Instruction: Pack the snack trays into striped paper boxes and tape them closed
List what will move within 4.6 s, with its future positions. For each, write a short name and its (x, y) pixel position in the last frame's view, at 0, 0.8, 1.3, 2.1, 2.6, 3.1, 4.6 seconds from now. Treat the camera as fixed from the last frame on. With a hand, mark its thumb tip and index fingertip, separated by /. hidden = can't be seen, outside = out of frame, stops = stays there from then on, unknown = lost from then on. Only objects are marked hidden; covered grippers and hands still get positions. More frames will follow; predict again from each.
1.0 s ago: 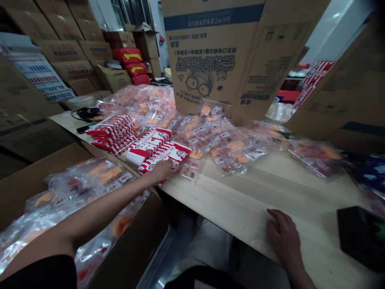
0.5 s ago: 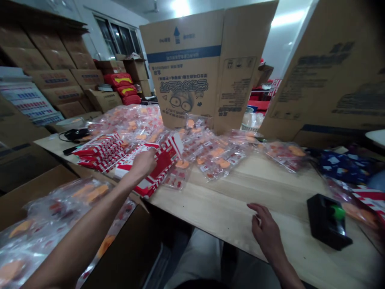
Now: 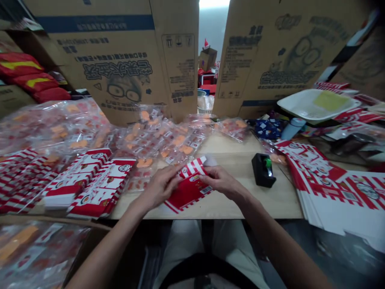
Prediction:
red and white striped paper box: (189, 186) (206, 176) (205, 171) (203, 186) (200, 227) (199, 237) (201, 236)
left hand: (180, 179)/(186, 165) (198, 183)/(202, 183) (198, 188)/(198, 187) (200, 171)/(192, 158) (186, 185)/(188, 188) (184, 195)/(186, 194) (191, 196)/(192, 189)
right hand: (197, 178)/(195, 178) (222, 153)/(212, 165) (223, 144)/(220, 160) (218, 165)/(216, 162) (212, 188)/(208, 189) (211, 195)/(208, 195) (209, 199)/(205, 196)

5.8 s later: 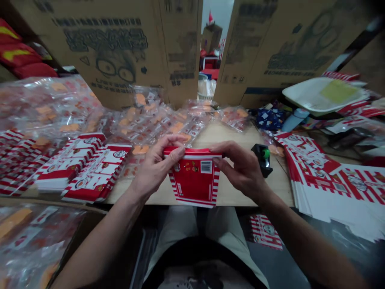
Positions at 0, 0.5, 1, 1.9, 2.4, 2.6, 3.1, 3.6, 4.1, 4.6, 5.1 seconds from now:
red and white striped paper box: (194, 177) (199, 168) (202, 181) (209, 163) (218, 160) (219, 161) (219, 162) (214, 162) (213, 164) (207, 161) (186, 175)
clear-wrapped snack tray: (186, 131) (186, 131) (186, 131) (186, 131) (186, 131) (186, 131) (186, 131) (186, 131) (186, 131) (186, 131) (175, 130)
left hand: (185, 154)/(183, 145) (198, 167)/(193, 149) (196, 185)/(195, 162) (209, 153)/(210, 152) (219, 149)/(218, 149) (223, 151)/(220, 151) (219, 152)/(220, 153) (213, 156)/(216, 147) (220, 155)/(220, 157) (179, 169)/(190, 169) (206, 189)/(202, 172)
right hand: (216, 164)/(212, 159) (212, 165)/(209, 162) (214, 185)/(215, 181) (221, 155)/(210, 147) (269, 160)/(269, 162) (267, 157)/(267, 161) (265, 170)/(266, 174) (220, 155)/(223, 139) (220, 160)/(228, 142) (252, 175)/(250, 166) (172, 154)/(165, 144)

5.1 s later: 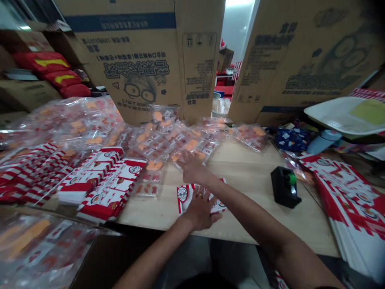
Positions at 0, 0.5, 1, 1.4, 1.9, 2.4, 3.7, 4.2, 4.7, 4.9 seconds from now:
red and white striped paper box: (200, 197) (188, 196) (187, 191) (187, 191) (187, 191) (188, 190) (199, 204) (197, 210) (197, 208) (202, 209)
clear-wrapped snack tray: (196, 154) (213, 152) (247, 187) (252, 238) (254, 226) (269, 220) (262, 228) (247, 234) (242, 220) hidden
clear-wrapped snack tray: (188, 147) (210, 141) (258, 172) stops
left hand: (223, 218)/(218, 196) (201, 213)/(202, 195) (199, 205)/(200, 187) (235, 228)/(233, 206) (233, 235)/(240, 233) (203, 210)/(203, 174) (208, 236)/(218, 190) (211, 242)/(225, 202) (187, 233)/(189, 192) (195, 232)/(196, 194)
right hand: (187, 174)/(180, 162) (230, 159)/(223, 153) (278, 220)/(272, 212) (252, 244)/(243, 210) (251, 211)/(251, 204) (270, 198)/(259, 185) (242, 199)/(228, 197) (229, 205)/(224, 204) (259, 227)/(252, 228) (236, 224)/(227, 216)

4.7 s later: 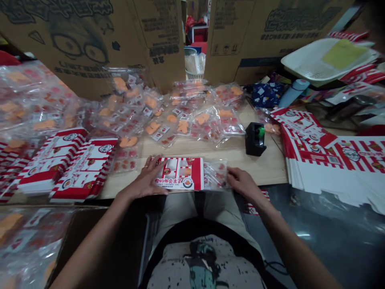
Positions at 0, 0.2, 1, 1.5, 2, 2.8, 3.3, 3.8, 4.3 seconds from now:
red and white striped paper box: (177, 174) (181, 173) (183, 157) (178, 152) (178, 153) (182, 153) (180, 155) (178, 156) (179, 159)
left hand: (167, 195)/(166, 161) (174, 192)/(173, 162) (173, 183)/(170, 153) (165, 159)/(168, 144) (164, 160)/(158, 149) (160, 156)/(156, 150) (158, 148)/(166, 140) (163, 157)/(165, 146) (160, 158)/(167, 150)
right hand: (228, 177)/(222, 179) (209, 178)/(201, 174) (203, 162)/(189, 148) (190, 151)/(171, 142) (196, 153)/(177, 149) (202, 151)/(193, 149) (197, 148)/(192, 133) (195, 149)/(190, 151) (195, 153)/(185, 156)

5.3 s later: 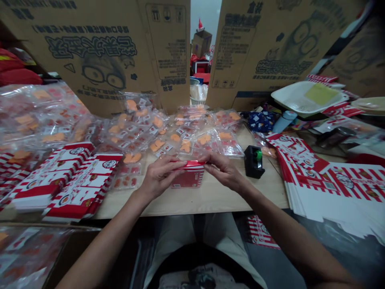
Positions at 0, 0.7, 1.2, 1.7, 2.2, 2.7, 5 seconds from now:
red and white striped paper box: (188, 173) (191, 178) (232, 181) (236, 179) (242, 180) (239, 182) (152, 198)
left hand: (181, 172)/(187, 164) (185, 175)/(188, 172) (215, 171)/(218, 168) (215, 170)/(218, 166) (215, 170)/(219, 166) (215, 175)/(217, 175) (163, 202)/(158, 177)
right hand: (205, 166)/(201, 166) (206, 175)/(202, 178) (260, 164)/(261, 165) (263, 171)/(267, 174) (268, 182)/(273, 187) unknown

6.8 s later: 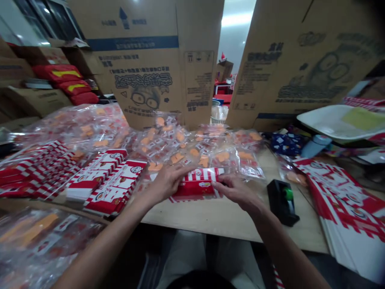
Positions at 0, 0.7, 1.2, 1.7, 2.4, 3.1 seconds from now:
red and white striped paper box: (197, 184) (204, 184) (212, 192) (218, 188) (207, 234) (209, 242)
left hand: (186, 178)/(195, 169) (197, 179)/(198, 188) (208, 196)/(209, 196) (207, 196)/(208, 194) (194, 191)/(192, 187) (203, 199)/(204, 194)
right hand: (210, 183)/(210, 190) (239, 165)/(228, 163) unknown

